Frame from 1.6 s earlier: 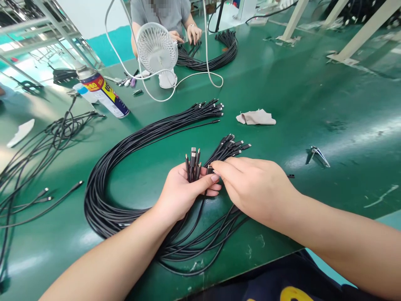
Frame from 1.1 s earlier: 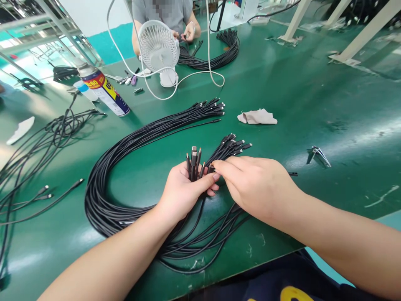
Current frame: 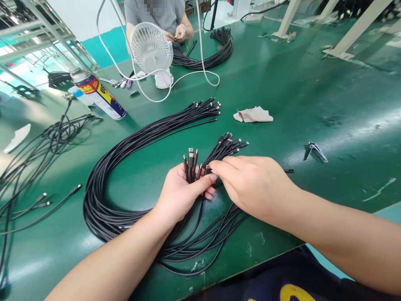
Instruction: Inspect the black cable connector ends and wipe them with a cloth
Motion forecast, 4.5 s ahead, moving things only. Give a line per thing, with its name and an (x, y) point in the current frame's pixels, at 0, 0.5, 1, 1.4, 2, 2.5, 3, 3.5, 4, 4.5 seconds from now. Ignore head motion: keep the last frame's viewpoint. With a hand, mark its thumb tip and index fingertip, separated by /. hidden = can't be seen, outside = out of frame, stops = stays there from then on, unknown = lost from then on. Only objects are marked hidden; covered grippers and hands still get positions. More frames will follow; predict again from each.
bunch of black USB cables: (191, 169) (191, 169) (193, 169) (194, 170) stops
thin black scraper tool: (252, 169) (254, 168) (228, 166) (228, 160) (235, 161) (235, 166) (236, 164) (236, 166) (242, 151) (236, 166)
left hand: (224, 179)/(206, 177) (223, 179)/(205, 176) (223, 179)/(210, 178) (225, 181)/(209, 177) (223, 180)/(208, 177) (223, 186)/(210, 178) (224, 183)/(211, 178) (226, 187)/(212, 179) (223, 180)/(209, 177) (224, 182)/(209, 177)
right hand: (221, 173)/(214, 171) (224, 173)/(215, 169) (210, 173)/(210, 172) (215, 160)/(214, 168) (217, 164)/(215, 171) (219, 170)/(217, 177) (218, 169)/(217, 175) (222, 171)/(221, 176) (226, 154)/(218, 153) (221, 172)/(219, 178)

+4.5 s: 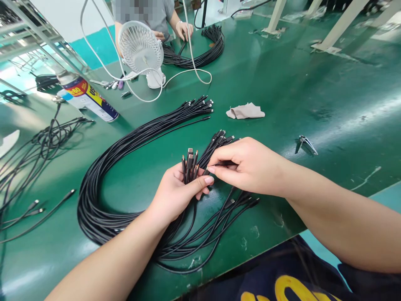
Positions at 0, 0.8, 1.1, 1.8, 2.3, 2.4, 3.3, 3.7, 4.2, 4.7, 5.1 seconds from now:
thin black scraper tool: (228, 163) (226, 161) (224, 156) (224, 162) hidden hidden hidden (240, 171) stops
left hand: (216, 179)/(203, 175) (215, 176)/(205, 174) (211, 173)/(210, 179) (214, 180)/(212, 181) (204, 169)/(206, 173) (203, 169)/(205, 172) (210, 177)/(196, 173) stops
right hand: (213, 169)/(212, 176) (210, 165)/(215, 173) (212, 156)/(218, 164) (206, 167)/(210, 174) (217, 163)/(212, 169) (218, 170)/(209, 174) (215, 170)/(204, 170) (214, 173)/(205, 170) (216, 174)/(204, 168) (216, 173)/(202, 163) (214, 174)/(205, 168)

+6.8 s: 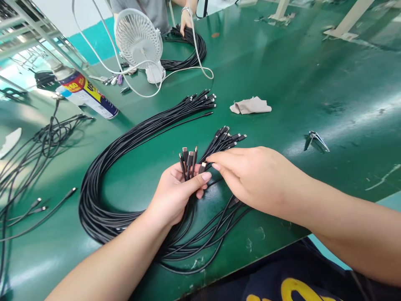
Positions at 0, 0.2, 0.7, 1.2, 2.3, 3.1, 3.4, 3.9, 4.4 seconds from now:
bunch of black USB cables: (189, 167) (190, 167) (188, 169) (191, 172) (195, 171) (197, 170) (198, 170) (198, 166) (194, 163)
thin black scraper tool: (236, 164) (231, 163) (231, 167) (231, 171) (235, 167) (237, 168) (238, 163) (234, 150) (228, 165)
left hand: (215, 177)/(200, 172) (214, 175)/(203, 173) (211, 181)/(200, 177) (215, 187)/(202, 183) (213, 188)/(209, 186) (218, 184)/(212, 182) (218, 185)/(210, 182) (211, 172)/(215, 176) (205, 170)/(211, 176)
right hand: (222, 168)/(210, 164) (214, 164)/(208, 169) (213, 168)/(209, 178) (213, 174)/(212, 184) (216, 169)/(208, 177) (218, 171)/(213, 181) (223, 167)/(221, 176) (219, 160)/(221, 161) (223, 169)/(217, 175)

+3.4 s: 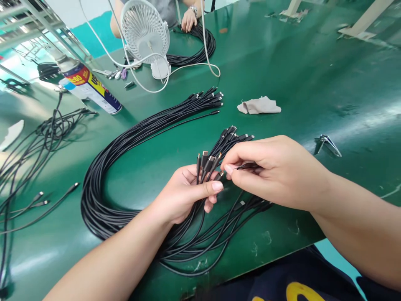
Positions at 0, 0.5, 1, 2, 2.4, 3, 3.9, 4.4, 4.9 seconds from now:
bunch of black USB cables: (206, 171) (206, 167) (202, 163) stops
thin black scraper tool: (249, 166) (246, 151) (237, 167) hidden hidden hidden hidden hidden hidden
left hand: (228, 187)/(218, 184) (221, 173)/(223, 178) (215, 171)/(219, 177) (216, 170)/(212, 177) stops
right hand: (232, 169)/(230, 179) (229, 161)/(230, 162) (232, 171)/(225, 176) (228, 171)/(218, 170) (228, 172)/(218, 169) (232, 171)/(217, 166) (233, 170)/(216, 162) (233, 172)/(216, 165) (233, 171)/(218, 165)

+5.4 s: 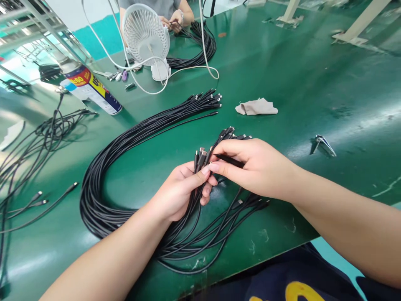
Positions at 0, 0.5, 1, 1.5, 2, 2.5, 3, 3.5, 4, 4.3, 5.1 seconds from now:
bunch of black USB cables: (201, 163) (202, 164) (201, 168) (200, 170) (184, 159) (189, 163) (198, 162) (196, 164) (202, 170) (204, 170) (196, 162)
thin black scraper tool: (233, 161) (237, 145) (238, 153) (233, 158) (256, 147) (249, 152) (239, 160) (239, 151) (242, 154) (235, 160) (233, 157)
left hand: (216, 170)/(213, 175) (219, 170)/(218, 173) (223, 181)/(211, 175) (227, 182)/(212, 175) (208, 164)/(196, 164) (214, 165)/(198, 166) (221, 174)/(212, 174) (213, 166)/(213, 181) (218, 171)/(225, 180) (220, 170)/(225, 183) (209, 163)/(214, 178)
right hand: (212, 165)/(210, 166) (223, 147)/(222, 153) (218, 158)/(222, 164) (220, 167)/(222, 173) (241, 151)/(244, 151) (217, 152)/(215, 150) (214, 166)/(223, 173) (216, 155)/(225, 161) (214, 160)/(230, 167) (207, 167)/(220, 175) (221, 155)/(213, 160)

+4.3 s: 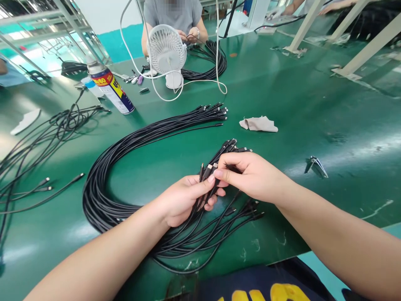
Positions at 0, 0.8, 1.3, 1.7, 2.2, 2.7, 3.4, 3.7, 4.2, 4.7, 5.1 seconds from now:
bunch of black USB cables: (207, 175) (201, 167) (201, 166) (202, 167) (202, 167) (203, 167) (203, 166) (202, 167) (203, 167) (206, 170) (202, 167)
thin black scraper tool: (236, 169) (234, 166) (242, 168) (249, 169) (251, 169) (256, 168) (257, 169) (254, 171) (255, 170) (236, 167) (239, 172)
left hand: (222, 177)/(225, 189) (212, 169)/(215, 183) (212, 168)/(217, 182) (213, 169)/(215, 181) (212, 169)/(216, 180) (214, 170)/(215, 181) (212, 168)/(215, 180) (213, 168)/(216, 180) (214, 169)/(215, 181) (220, 173)/(219, 186) (214, 168)/(219, 177)
right hand: (210, 172)/(221, 181) (224, 163)/(216, 167) (224, 169)/(214, 171) (224, 167)/(215, 170) (226, 168)/(216, 167) (228, 169)/(215, 165) (230, 169)/(218, 168) (227, 170)/(217, 169) (228, 168)/(218, 168) (220, 162)/(220, 170) (223, 170)/(228, 179)

